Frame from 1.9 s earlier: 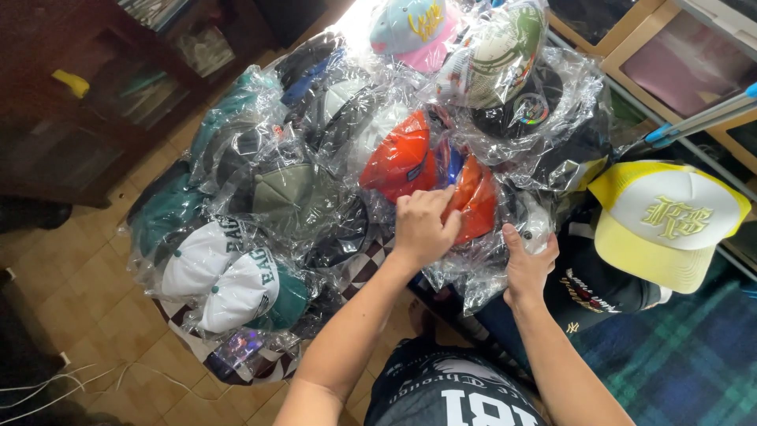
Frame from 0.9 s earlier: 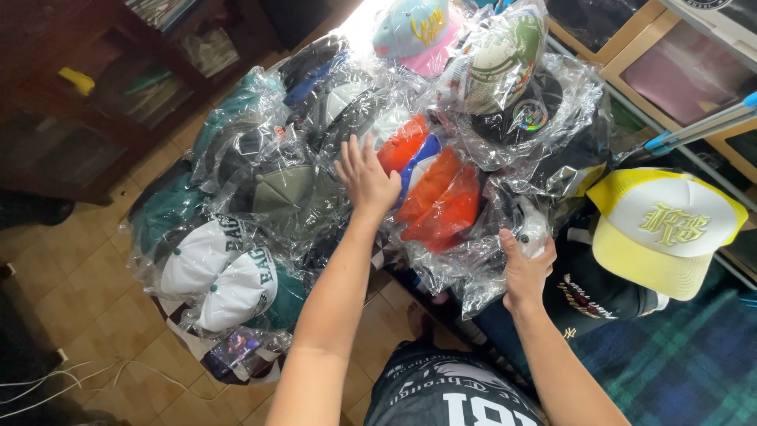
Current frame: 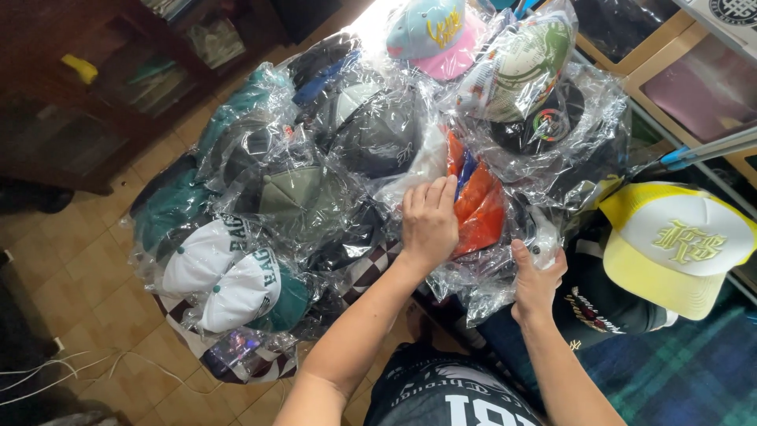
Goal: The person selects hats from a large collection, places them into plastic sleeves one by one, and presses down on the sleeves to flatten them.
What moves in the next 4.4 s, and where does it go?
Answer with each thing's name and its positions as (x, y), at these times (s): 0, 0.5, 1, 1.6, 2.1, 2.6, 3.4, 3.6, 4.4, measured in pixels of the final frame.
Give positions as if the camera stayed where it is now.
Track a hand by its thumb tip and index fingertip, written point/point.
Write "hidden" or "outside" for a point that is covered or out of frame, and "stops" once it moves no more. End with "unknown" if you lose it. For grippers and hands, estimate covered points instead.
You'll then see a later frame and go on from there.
dark gray cap with white logo: (378, 135) (381, 121) (409, 123) (388, 121) (371, 107) (344, 127) outside outside outside
clear plastic sleeve: (381, 128) (386, 116) (413, 116) (392, 113) (376, 94) (344, 102) outside outside outside
nested bunch of bagged orange, blue and white caps: (464, 189) (437, 185) (450, 191) (442, 189) (435, 178) stops
left hand: (449, 210)/(455, 179) (378, 147)/(352, 123) (415, 161)/(417, 156) (397, 143)/(395, 133) (352, 102)/(353, 100) (279, 125)/(263, 124) (749, 332)/(745, 262) outside outside
right hand: (512, 240)/(560, 252) (511, 238)/(560, 249) (510, 239)/(559, 249) (513, 239)/(559, 248) (514, 239)/(562, 249) (488, 210)/(537, 218) outside outside outside

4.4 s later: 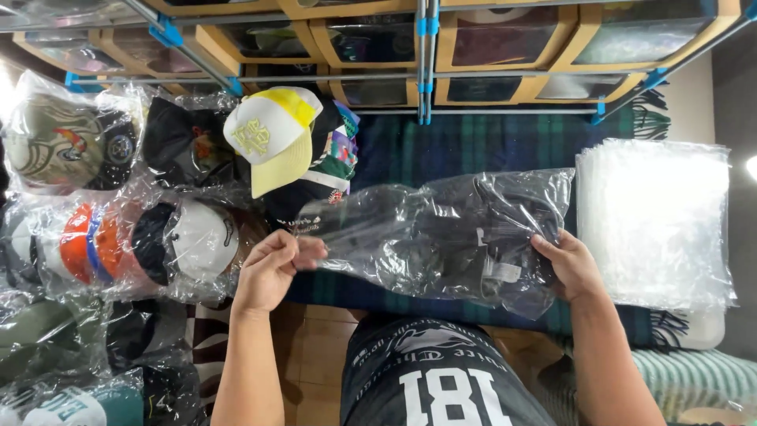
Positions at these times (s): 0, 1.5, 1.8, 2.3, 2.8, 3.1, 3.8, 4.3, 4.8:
dark gray cap with white logo: (485, 243) (233, 203) (216, 208) (251, 116) (254, 130) stops
clear plastic sleeve: (444, 240) (469, 222) (491, 234) (482, 228) (474, 231) (448, 225) (430, 216) stops
left hand: (293, 248)/(296, 256) (173, 259)/(186, 238) (156, 219)/(156, 204) (264, 149)/(246, 121) (405, 280)/(397, 244) (401, 231)/(361, 215) (406, 248)/(363, 231) (398, 267)/(374, 248) (368, 286)/(375, 267)
right hand: (529, 235)/(534, 237) (542, 242)/(546, 241) (587, 240)/(608, 241) (549, 253)/(589, 251) (544, 279)/(558, 279) (503, 296)/(522, 300) (519, 276)/(527, 277) (493, 311)/(498, 314) (478, 300)/(501, 285)

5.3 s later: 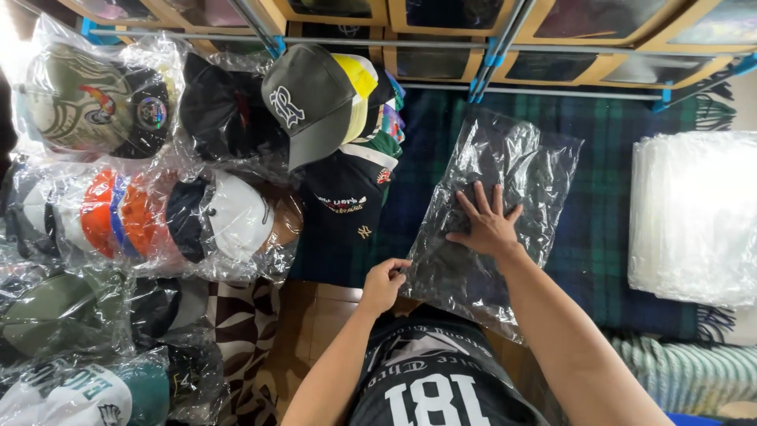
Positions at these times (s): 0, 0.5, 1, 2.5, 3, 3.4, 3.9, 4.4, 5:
clear plastic sleeve: (494, 215) (475, 199) (468, 199) (507, 195) (500, 203) (500, 211) stops
left hand: (402, 279)/(411, 265) (406, 279)/(402, 262) (424, 277)/(425, 217) (460, 274)/(455, 248) (455, 305)/(433, 248) (450, 295)/(428, 247) unknown
right hand: (446, 238)/(456, 194) (468, 233)/(484, 202) (483, 266)/(509, 226) (530, 259)/(556, 222) (501, 273)/(526, 257) (524, 262)/(552, 238) (524, 262)/(566, 234) stops

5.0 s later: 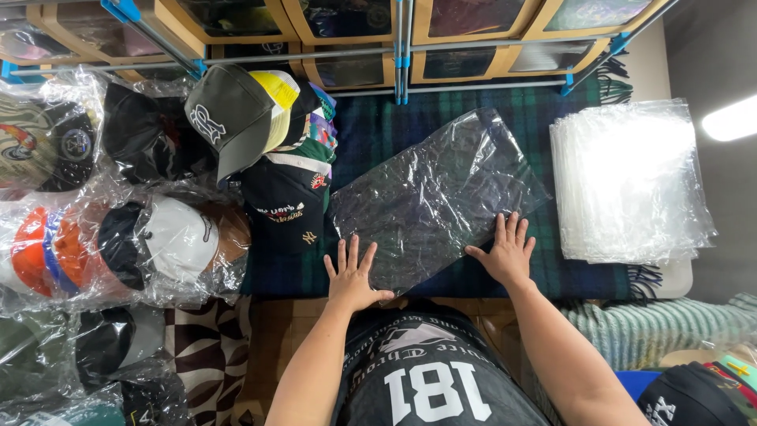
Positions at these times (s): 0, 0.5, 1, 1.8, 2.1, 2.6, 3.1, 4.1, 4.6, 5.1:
clear plastic sleeve: (438, 199) (437, 199) (437, 199) (446, 215) (445, 215) (447, 216) (450, 210) (442, 206) (440, 216) (435, 191)
left hand: (394, 296)/(373, 243) (393, 296)/(373, 243) (394, 296)/(374, 243) (364, 286)/(374, 231) (383, 241)/(378, 206) (393, 236)/(372, 173) (397, 235)/(371, 173) (387, 267)/(383, 258) (373, 253)/(380, 244) (374, 230)/(372, 237)

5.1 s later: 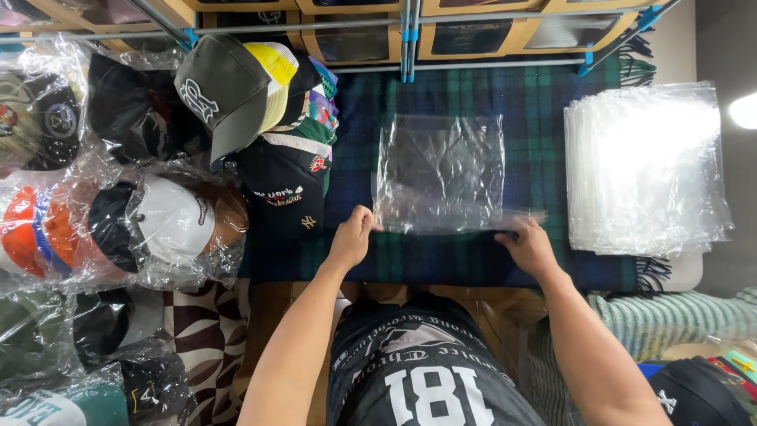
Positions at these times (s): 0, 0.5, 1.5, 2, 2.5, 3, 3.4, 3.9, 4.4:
clear plastic sleeve: (440, 178) (444, 189) (441, 197) stops
left hand: (375, 217)/(373, 224) (386, 236)/(379, 235) (385, 236)/(377, 238) (379, 233)/(363, 222) (427, 232)/(410, 187) (424, 241)/(405, 183) (436, 208)/(429, 161) (432, 217)/(421, 162) (410, 241)/(397, 184)
right hand: (498, 239)/(501, 229) (492, 234)/(497, 235) (499, 229)/(501, 233) (495, 227)/(501, 232) (447, 210)/(461, 176) (442, 220)/(457, 173) (432, 197)/(449, 156) stops

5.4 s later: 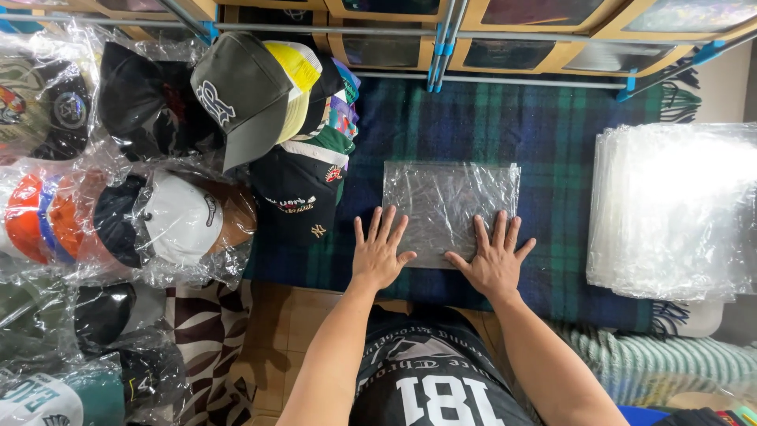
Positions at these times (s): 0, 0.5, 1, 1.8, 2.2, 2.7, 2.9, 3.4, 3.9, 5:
clear plastic sleeve: (450, 215) (450, 215) (450, 215) (452, 211) (445, 216) (440, 216) (436, 211) (416, 242) (534, 201) (707, 214)
left hand: (419, 254)/(406, 217) (385, 252)/(367, 225) (383, 253)/(374, 246) (380, 244)/(372, 237) (381, 246)/(376, 247) (377, 248)/(358, 226) (389, 275)/(396, 254) (366, 248)/(362, 222) (465, 224)/(456, 195) (675, 240)/(649, 185)
right hand: (449, 255)/(478, 216) (447, 253)/(476, 215) (495, 251)/(531, 235) (503, 255)/(508, 255) (501, 260)/(508, 260) (490, 265)/(499, 265) (468, 273)/(473, 275) (442, 294)/(449, 292) (561, 282)/(578, 283) (687, 231)/(725, 215)

